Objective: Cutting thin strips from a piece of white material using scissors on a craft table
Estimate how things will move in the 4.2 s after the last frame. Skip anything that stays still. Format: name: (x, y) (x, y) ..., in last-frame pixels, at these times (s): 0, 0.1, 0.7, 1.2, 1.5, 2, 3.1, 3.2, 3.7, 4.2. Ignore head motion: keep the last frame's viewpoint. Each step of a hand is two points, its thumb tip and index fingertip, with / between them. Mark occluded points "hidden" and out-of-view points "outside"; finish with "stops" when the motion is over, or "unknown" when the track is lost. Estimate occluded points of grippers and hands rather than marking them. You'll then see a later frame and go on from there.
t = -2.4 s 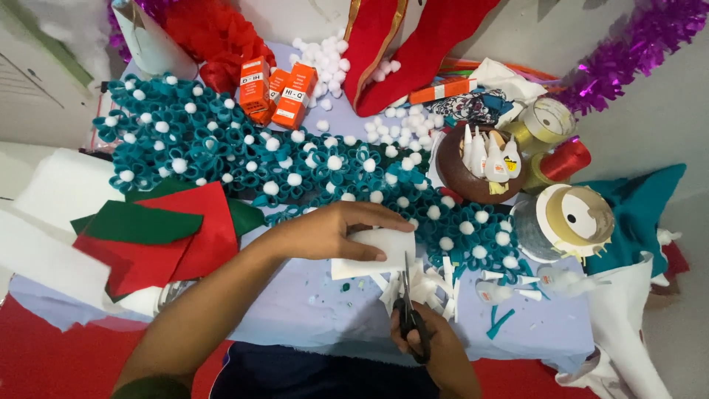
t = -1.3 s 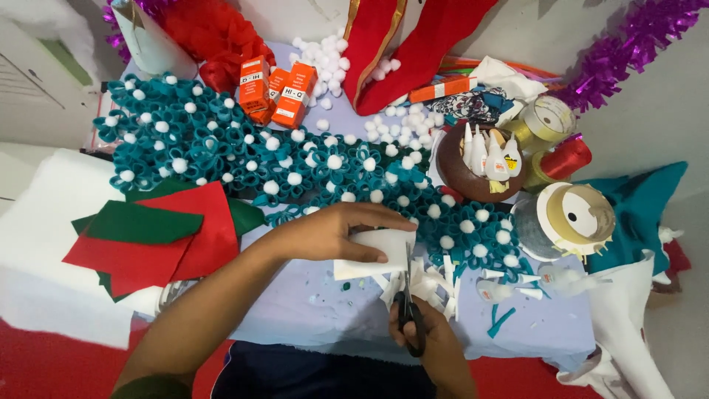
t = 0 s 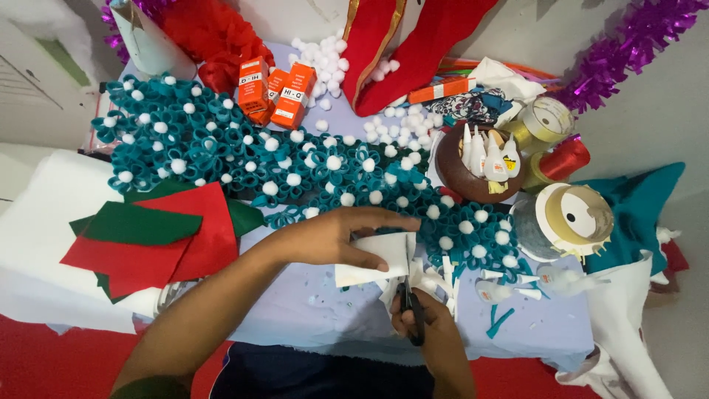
black-handled scissors: (407, 290) (407, 292) (406, 290) (405, 290) (405, 296) (405, 296) (408, 304) stops
left hand: (384, 266)/(414, 225) (386, 248)/(408, 209) (385, 243)/(394, 233) (384, 242)/(394, 232) (386, 245)/(394, 236) (384, 253)/(393, 246) (387, 254)/(394, 251) stops

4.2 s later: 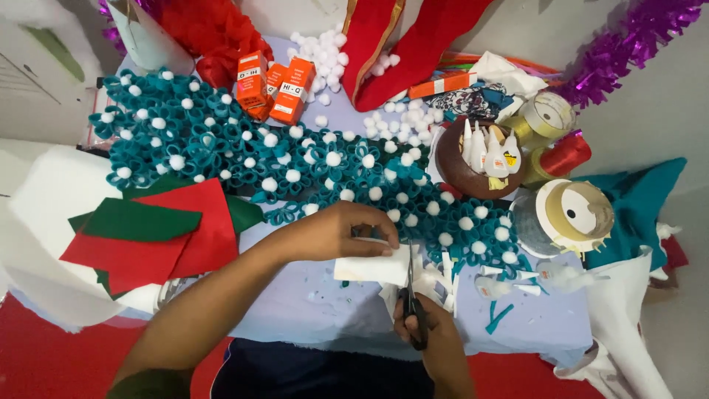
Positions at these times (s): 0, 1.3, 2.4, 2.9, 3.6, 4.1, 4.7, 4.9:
black-handled scissors: (410, 297) (409, 298) (412, 301) (410, 312) (413, 305) stops
folded white felt piece: (373, 264) (372, 266) (379, 256) (383, 245) (386, 244) (384, 243) (386, 251) (385, 252)
left hand: (389, 251)/(397, 249) (387, 253)/(398, 252) (387, 251)/(400, 242) (386, 247)/(406, 232) (387, 247)/(407, 229) (387, 246)/(408, 227) (385, 255)/(408, 237) (385, 255)/(408, 238)
right hand: (409, 308)/(395, 318) (407, 310)/(392, 319) (412, 310)/(392, 317) (404, 329)/(391, 324) (409, 318)/(396, 324) stops

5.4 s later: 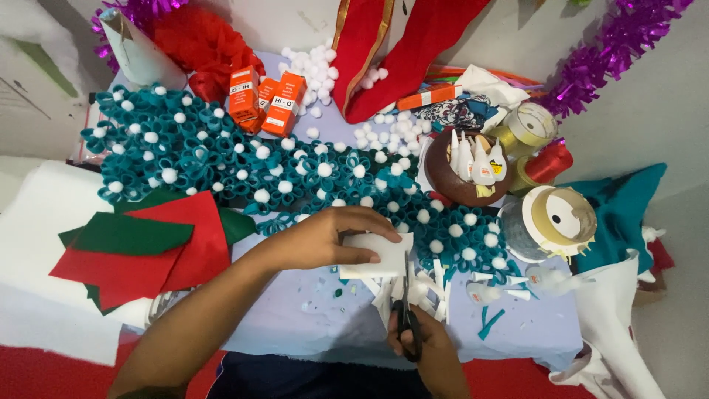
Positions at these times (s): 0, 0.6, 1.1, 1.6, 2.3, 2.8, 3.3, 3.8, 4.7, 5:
folded white felt piece: (376, 256) (375, 262) (376, 260) (374, 266) (374, 269) (385, 245) (382, 254) stops
left hand: (377, 260)/(398, 241) (378, 266)/(401, 247) (379, 265)/(402, 247) (378, 270)/(402, 251) (379, 272)/(403, 255) (377, 256)/(393, 242) (374, 263)/(400, 243) (374, 263)/(400, 242) (372, 261)/(399, 238) (372, 266)/(400, 244)
right hand: (406, 319)/(389, 328) (404, 317)/(387, 322) (401, 309)/(389, 311) (402, 315)/(387, 320) (403, 315)/(391, 319) (415, 322)/(390, 328) (408, 328)/(390, 324) (406, 324)/(391, 325) (402, 331)/(389, 330) (412, 313)/(393, 310)

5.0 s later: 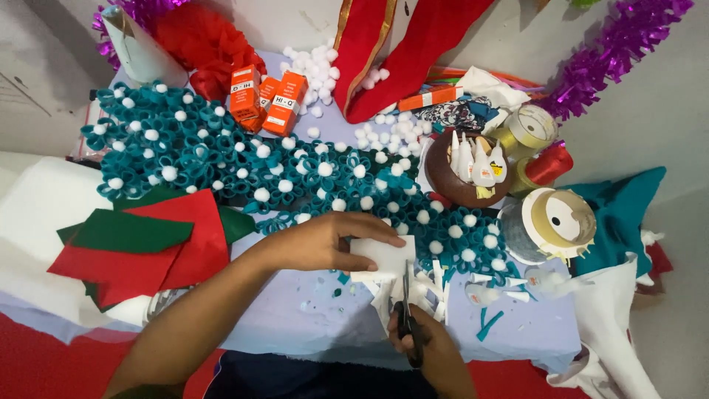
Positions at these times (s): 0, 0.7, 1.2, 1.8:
left hand: (374, 266)/(401, 245) (374, 263)/(402, 242) (376, 263)/(405, 240) (375, 255)/(399, 229)
right hand: (412, 314)/(393, 311) (413, 331)/(391, 332) (404, 313)/(394, 327) (404, 317)/(391, 319)

